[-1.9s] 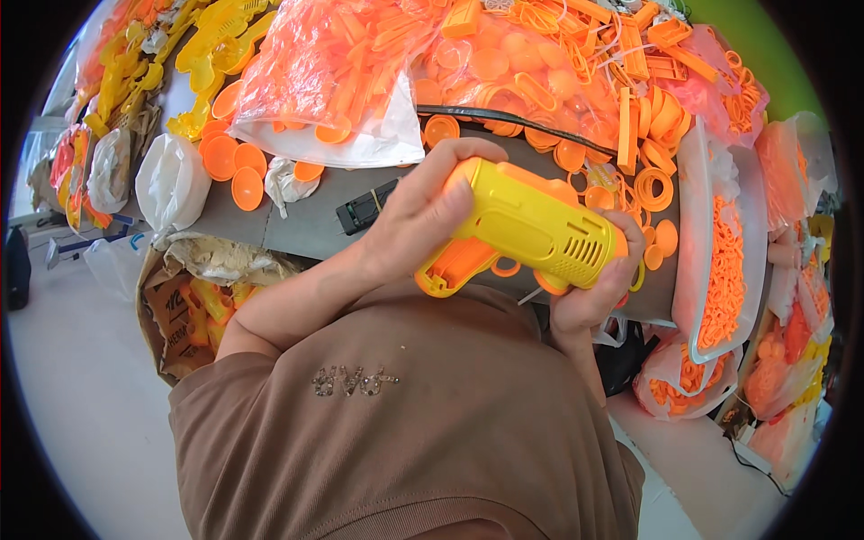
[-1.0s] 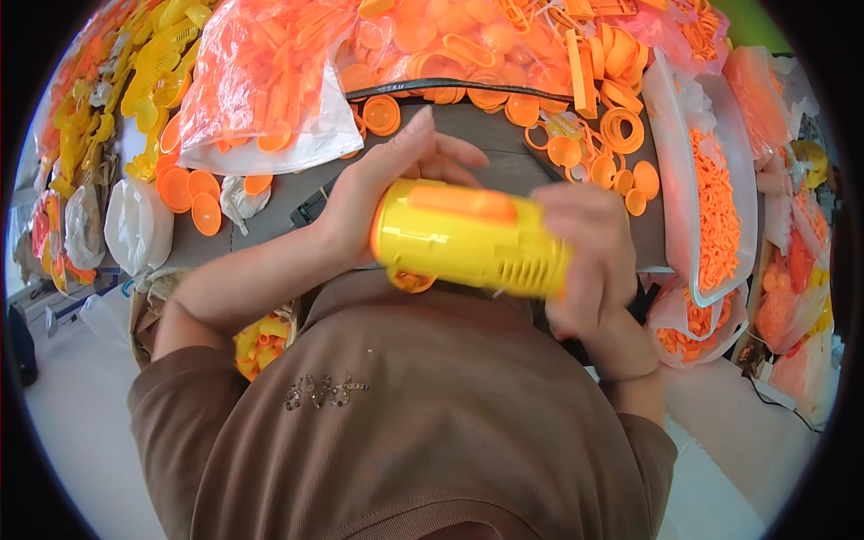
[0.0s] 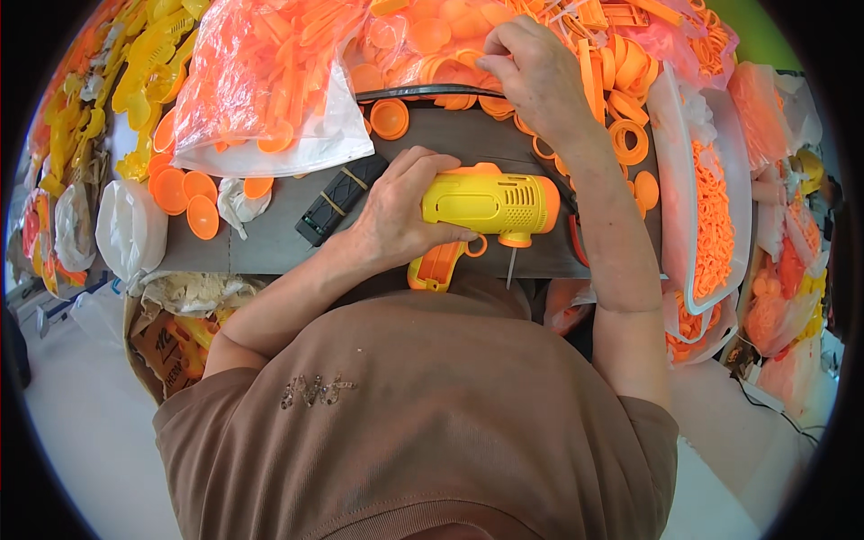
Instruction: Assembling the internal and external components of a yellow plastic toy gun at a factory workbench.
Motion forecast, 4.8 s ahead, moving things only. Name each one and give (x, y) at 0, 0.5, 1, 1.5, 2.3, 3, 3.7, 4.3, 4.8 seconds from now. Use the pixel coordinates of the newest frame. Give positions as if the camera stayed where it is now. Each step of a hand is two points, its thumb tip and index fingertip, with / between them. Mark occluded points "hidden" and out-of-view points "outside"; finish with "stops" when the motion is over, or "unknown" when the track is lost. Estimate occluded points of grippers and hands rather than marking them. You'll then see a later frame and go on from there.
yellow and orange toy bubble gun: (479, 207) (458, 207) (449, 208) (465, 205) (464, 199) (488, 212) (467, 196) (456, 199) (453, 202)
orange oval trim ring: (481, 62) (468, 194) (464, 199) (461, 202) (457, 196) (461, 195) (464, 193) (455, 195) (452, 197)
BUBBLE logo sticker: hidden hidden hidden hidden (568, 138) (535, 188) (525, 179) (459, 195) (459, 199)
left hand: (465, 239)/(456, 171) (456, 244)/(443, 165) (452, 221)/(444, 165) (434, 204)/(432, 161) (447, 221)/(428, 158) (522, 178)/(513, 164) (425, 218)/(439, 188) (418, 223)/(435, 195) (412, 225)/(439, 200)
right hand: (487, 58)/(497, 49) (493, 200)/(496, 190) (475, 209)/(466, 196) (589, 183)/(595, 167) (569, 144)/(580, 136) (554, 186)/(555, 173) (542, 192)/(550, 164) (480, 206)/(480, 165) (483, 227)/(484, 189)

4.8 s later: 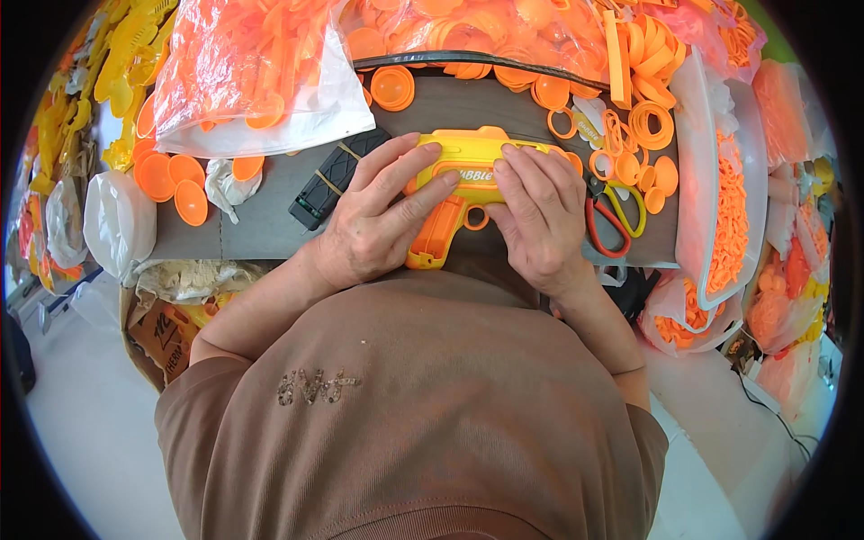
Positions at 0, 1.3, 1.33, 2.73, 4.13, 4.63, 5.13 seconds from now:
yellow and orange toy bubble gun: (466, 178) (493, 165) (494, 165) (489, 176) (502, 202) (493, 189) (483, 181)
BUBBLE logo sticker: hidden hidden hidden hidden (537, 180) (567, 169) (509, 181)
left hand: (420, 203)/(451, 177) (447, 199)/(452, 140) (453, 201)/(466, 145) (447, 214)/(480, 186) (506, 168)/(513, 127) (448, 198)/(472, 165) (429, 222)/(464, 193)
right hand: (498, 206)/(502, 166) (539, 49)/(549, 29) (559, 21)/(567, 7) (521, 193)/(506, 178) (550, 201)/(582, 175) (577, 184)/(591, 166) (529, 192)/(543, 165)

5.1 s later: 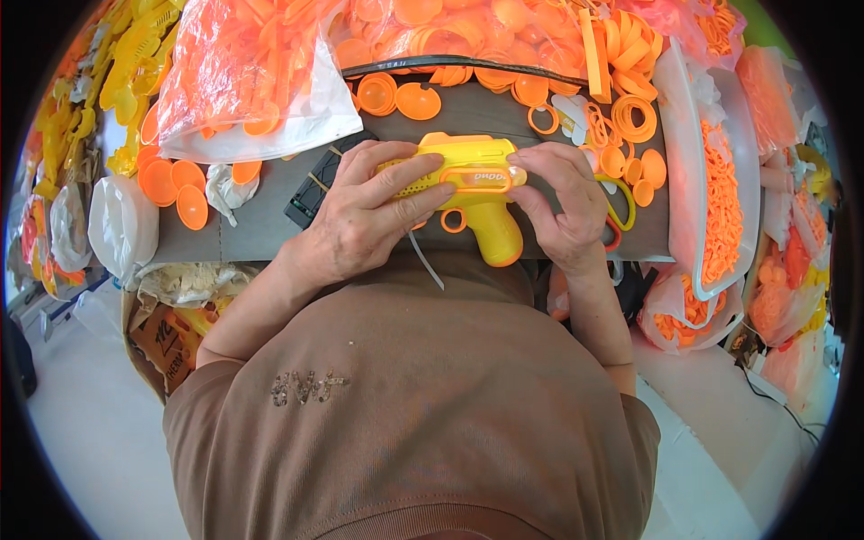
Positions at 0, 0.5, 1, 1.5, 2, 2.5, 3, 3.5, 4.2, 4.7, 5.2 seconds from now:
yellow and orange toy bubble gun: (466, 178) (464, 177) (467, 175) (469, 176) (475, 214) (196, 331) (191, 356) hidden hidden hidden hidden
yellow toy gun shell half: hidden hidden hidden hidden hidden hidden hidden (145, 46) (463, 177) (466, 159) (481, 157)
left hand: (416, 220)/(447, 190) (416, 220)/(455, 188) (417, 216)/(457, 186) (420, 212)/(459, 164) (458, 255)/(466, 133) (208, 353)/(204, 289) (109, 189)/(104, 178) (141, 75)/(122, 67) (418, 181)/(420, 141) (435, 154)/(443, 110) (445, 168)/(451, 144)
right hand: (512, 187)/(522, 159) (494, 190)/(504, 160) (504, 167)/(497, 146) (502, 169)/(502, 141) (506, 236)/(523, 139) (322, 299)/(266, 204) (376, 239)/(342, 183) (384, 237)/(373, 192) (526, 205)/(532, 169) (524, 154)/(527, 129) outside

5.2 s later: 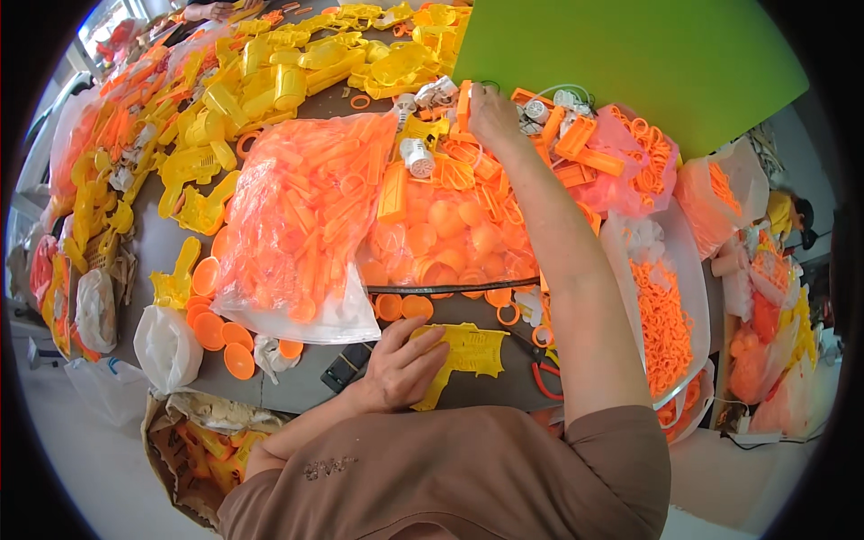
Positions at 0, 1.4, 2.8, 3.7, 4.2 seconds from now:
yellow toy gun shell half: (462, 354) (452, 377) stops
white motor assembly with wires and tube: (486, 97) (411, 219) (449, 277) (471, 311) (472, 311)
left hand: (437, 359)/(441, 345) (396, 205)/(423, 208) (457, 289)/(460, 281) (475, 339)/(475, 308) (477, 337)/(473, 308)
right hand: (474, 108)/(476, 86) (475, 275)/(481, 256) (499, 323)/(489, 307) (475, 355)/(477, 356) (482, 348)/(484, 348)

